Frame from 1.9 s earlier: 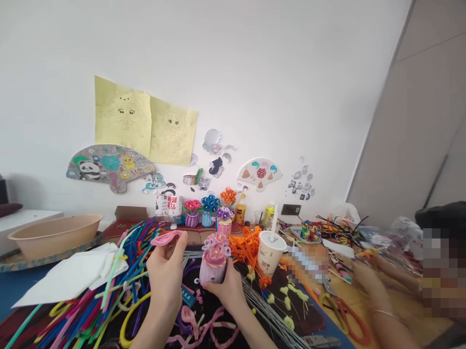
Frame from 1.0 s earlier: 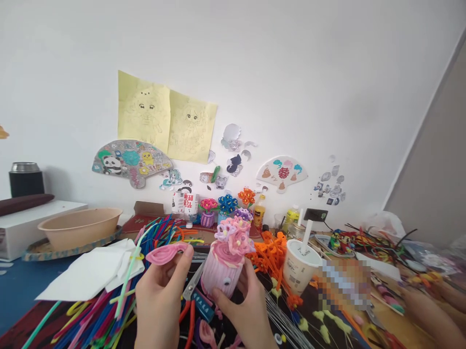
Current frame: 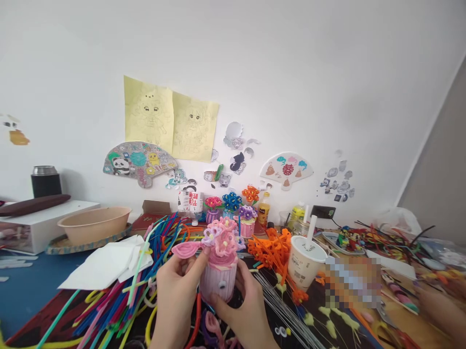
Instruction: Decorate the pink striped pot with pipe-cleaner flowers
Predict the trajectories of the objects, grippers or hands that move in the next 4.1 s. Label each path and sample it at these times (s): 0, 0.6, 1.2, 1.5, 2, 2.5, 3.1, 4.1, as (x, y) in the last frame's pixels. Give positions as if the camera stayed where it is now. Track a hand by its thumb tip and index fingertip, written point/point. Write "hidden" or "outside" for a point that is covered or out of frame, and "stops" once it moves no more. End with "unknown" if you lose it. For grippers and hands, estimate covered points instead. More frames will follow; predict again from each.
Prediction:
pink pipe-cleaner leaf: (186, 249) (187, 250) (190, 253) (190, 254) (195, 247) (195, 250) (194, 250) (205, 244)
left hand: (211, 251)/(200, 262) (215, 255)/(204, 259) (215, 255)/(207, 255) (218, 261)/(207, 256) (212, 247)/(206, 241) (210, 248)/(205, 244) (209, 248)/(205, 243) (215, 251)/(210, 247)
right hand: (214, 300)/(223, 258) (211, 305)/(220, 261) (211, 307)/(221, 261) (211, 307)/(220, 260) (213, 301)/(222, 260) (213, 299)/(221, 259) (212, 299)/(220, 260) (217, 291)/(229, 256)

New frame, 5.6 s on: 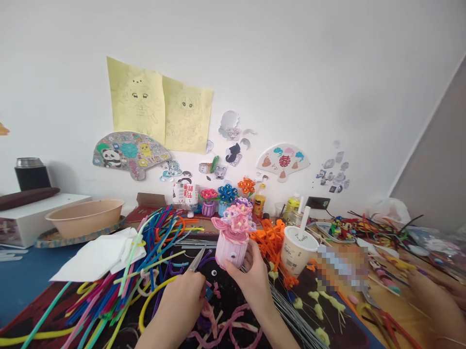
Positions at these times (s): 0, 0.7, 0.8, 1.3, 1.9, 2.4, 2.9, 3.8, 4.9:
pink striped pot with flowers: (233, 243) (233, 246) (233, 247) (231, 253) (230, 261) (230, 259) (230, 259) (230, 259) (218, 247)
pink pipe-cleaner leaf: (218, 223) (219, 225) (218, 226) (218, 231) (215, 247) (214, 245) (214, 245) (215, 246) (195, 229)
pink pipe-cleaner leaf: (208, 310) (208, 310) (208, 310) (214, 301) (214, 278) (217, 280) (224, 284) (269, 259) (249, 225)
left hand: (193, 298)/(202, 297) (192, 304)/(201, 304) (192, 303)/(201, 303) (203, 291)/(209, 293) (211, 265)/(211, 272) (216, 264)/(215, 272) (222, 263)/(223, 276) (231, 279)/(218, 252) (222, 259)/(205, 240)
right hand: (225, 263)/(239, 239) (225, 264)/(239, 241) (224, 265)/(239, 242) (222, 270)/(231, 249) (223, 283)/(230, 259) (242, 285)/(238, 294) (226, 319)/(222, 322) (257, 276)/(256, 280) (234, 226)/(238, 228)

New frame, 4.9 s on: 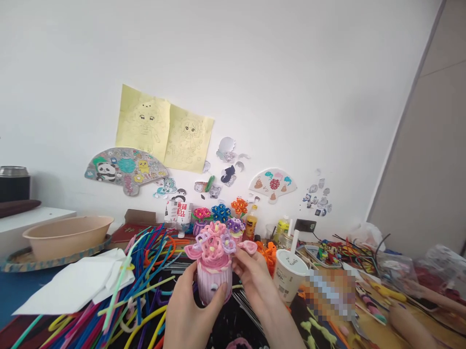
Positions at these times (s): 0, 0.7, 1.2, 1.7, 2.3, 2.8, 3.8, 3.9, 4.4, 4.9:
pink pipe-cleaner leaf: (248, 247) (243, 244) (239, 244) (242, 254) (237, 252) (238, 248) (240, 249) stops
right hand: (234, 248)/(236, 250) (224, 252)/(231, 255) (220, 257)/(227, 255) (233, 263)/(229, 242) (235, 250)/(236, 248) (233, 248)/(236, 246) (236, 264)/(233, 249) (234, 263)/(231, 253) (226, 265)/(227, 257) (224, 263)/(228, 258)

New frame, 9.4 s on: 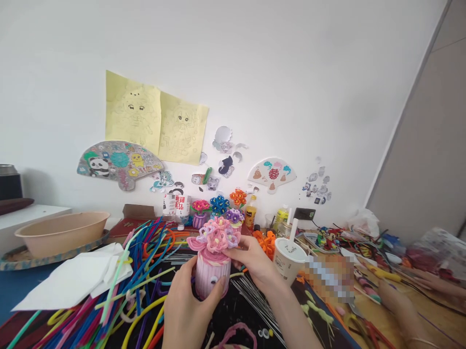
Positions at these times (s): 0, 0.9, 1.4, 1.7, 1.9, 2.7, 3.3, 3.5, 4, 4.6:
pink striped pot with flowers: (213, 265) (208, 257) (211, 262) (210, 261) (209, 258) (212, 259) (221, 261) stops
pink pipe-cleaner leaf: (194, 243) (185, 240) (188, 243) (189, 241) (188, 238) (192, 239) (204, 239) (208, 238) stops
pink pipe-cleaner leaf: (235, 239) (225, 230) (228, 234) (227, 233) (227, 230) hidden hidden hidden hidden hidden
left hand: (220, 275)/(201, 259) (215, 269)/(197, 257) (219, 274)/(200, 259) (219, 269)/(199, 258) (219, 268)/(198, 256) (219, 272)/(200, 258) (223, 282)/(208, 255) (218, 276)/(207, 251) stops
right hand: (219, 251)/(222, 247) (217, 278)/(220, 243) (214, 255)/(218, 245) (223, 246)/(221, 250) (232, 246)/(229, 253) (245, 253)/(245, 239) (218, 274)/(219, 250) (226, 270)/(223, 248) (235, 262)/(221, 251) (224, 275)/(223, 246)

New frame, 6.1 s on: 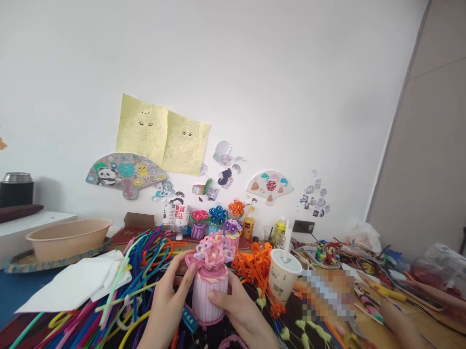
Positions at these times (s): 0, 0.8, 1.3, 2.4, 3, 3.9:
left hand: (196, 265)/(193, 253) (197, 268)/(192, 253) (212, 284)/(204, 260) stops
right hand: (210, 300)/(209, 264) (211, 307)/(207, 268) (217, 299)/(213, 263) (238, 260)/(236, 251) (236, 262)/(234, 253) (237, 259)/(233, 250)

